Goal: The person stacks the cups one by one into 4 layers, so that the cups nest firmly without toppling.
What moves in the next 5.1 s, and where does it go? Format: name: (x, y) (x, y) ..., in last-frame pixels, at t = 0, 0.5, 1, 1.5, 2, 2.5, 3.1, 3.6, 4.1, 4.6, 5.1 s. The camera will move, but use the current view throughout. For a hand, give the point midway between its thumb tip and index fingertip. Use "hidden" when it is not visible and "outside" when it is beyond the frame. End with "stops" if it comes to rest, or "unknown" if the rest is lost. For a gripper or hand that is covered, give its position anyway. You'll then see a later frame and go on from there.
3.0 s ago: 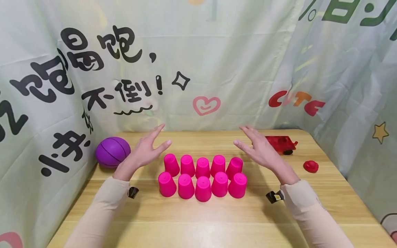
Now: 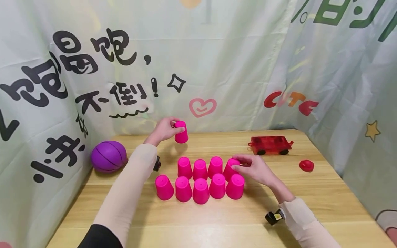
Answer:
pink plastic cup: (181, 132) (188, 133) (188, 137) stops
pink plastic cup: (231, 168) (231, 168) (231, 168) (231, 168) (231, 168) (231, 168) (232, 167) (227, 154) (217, 142) (209, 139) (204, 137)
left hand: (185, 125) (192, 126) (192, 131) (195, 131) (194, 131) (187, 129) (177, 152) (166, 173) (165, 181) stops
right hand: (236, 164) (236, 164) (236, 164) (237, 164) (236, 164) (236, 163) (237, 164) (231, 148) (220, 136) (211, 133) (206, 132)

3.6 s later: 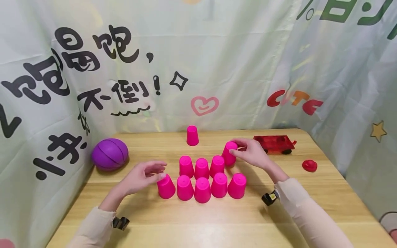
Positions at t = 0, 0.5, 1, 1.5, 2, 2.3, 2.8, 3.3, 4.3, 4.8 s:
pink plastic cup: (230, 154) (219, 141) (212, 138) (206, 136) stops
pink plastic cup: (166, 186) (166, 186) (166, 186) (166, 186) (166, 186) (166, 186) (165, 186) (167, 165) (176, 138) (178, 137)
left hand: (168, 172) (167, 180) (167, 180) (168, 180) (168, 180) (168, 180) (168, 181) (169, 158) (179, 132) (181, 131)
right hand: (234, 147) (222, 135) (214, 132) (208, 131) (207, 132) (208, 131) (208, 129) (215, 130) (238, 168) (240, 178)

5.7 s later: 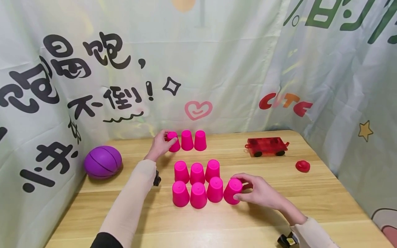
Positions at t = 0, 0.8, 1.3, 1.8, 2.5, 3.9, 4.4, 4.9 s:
pink plastic cup: (233, 192) (234, 190) (237, 168) (229, 153) (221, 144) (214, 141) stops
left hand: (176, 136) (176, 134) (171, 133) (181, 157) (185, 169) stops
right hand: (236, 190) (236, 189) (240, 165) (231, 149) (225, 139) (216, 137) stops

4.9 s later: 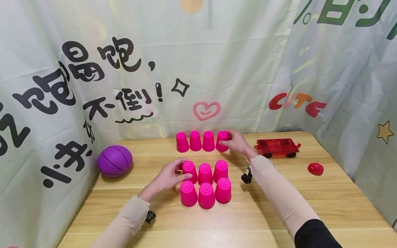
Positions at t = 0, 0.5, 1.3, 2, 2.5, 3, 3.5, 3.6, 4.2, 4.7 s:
pink plastic cup: (190, 172) (190, 171) (185, 140) (183, 129) (184, 127) stops
pink plastic cup: (221, 170) (221, 170) (221, 170) (221, 170) (221, 170) (221, 170) (221, 170) (221, 170) (220, 170) (221, 159)
left hand: (194, 170) (194, 169) (190, 136) (187, 124) (188, 122) (189, 121) (189, 121) (189, 121) (184, 122) (177, 132)
right hand: (225, 137) (231, 134) (228, 158) (224, 168) (224, 169) (224, 169) (224, 169) (224, 169) (224, 169) (225, 156)

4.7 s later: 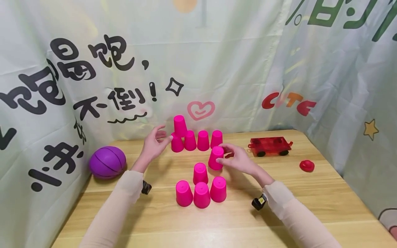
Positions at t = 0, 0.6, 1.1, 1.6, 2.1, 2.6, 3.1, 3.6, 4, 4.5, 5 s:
pink plastic cup: (216, 158) (215, 137) (214, 129) (214, 127) stops
pink plastic cup: (184, 194) (184, 194) (184, 194) (184, 194) (184, 194) (184, 194) (184, 193) (182, 189) (182, 170) (188, 146) (191, 133)
left hand: (172, 131) (179, 156) (182, 174) (184, 184) (185, 188) (186, 190) (188, 191) (185, 185) (185, 167) (191, 143) (196, 129)
right hand: (220, 155) (219, 132) (218, 125) (217, 123) (215, 122) (214, 122) (215, 121) (218, 120) (223, 125) (222, 146) (222, 172)

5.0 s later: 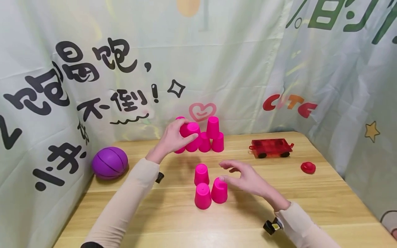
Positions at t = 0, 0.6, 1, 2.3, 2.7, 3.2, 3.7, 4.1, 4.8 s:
pink plastic cup: (192, 134) (196, 125) stops
pink plastic cup: (219, 190) (219, 190) (219, 190) hidden (220, 191) (222, 177) (223, 167) (219, 155) (214, 142)
left hand: (197, 130) (199, 119) (199, 119) (199, 121) (198, 119) (196, 138) (195, 160) (200, 178) (207, 192)
right hand: (223, 173) (222, 186) (221, 187) unknown

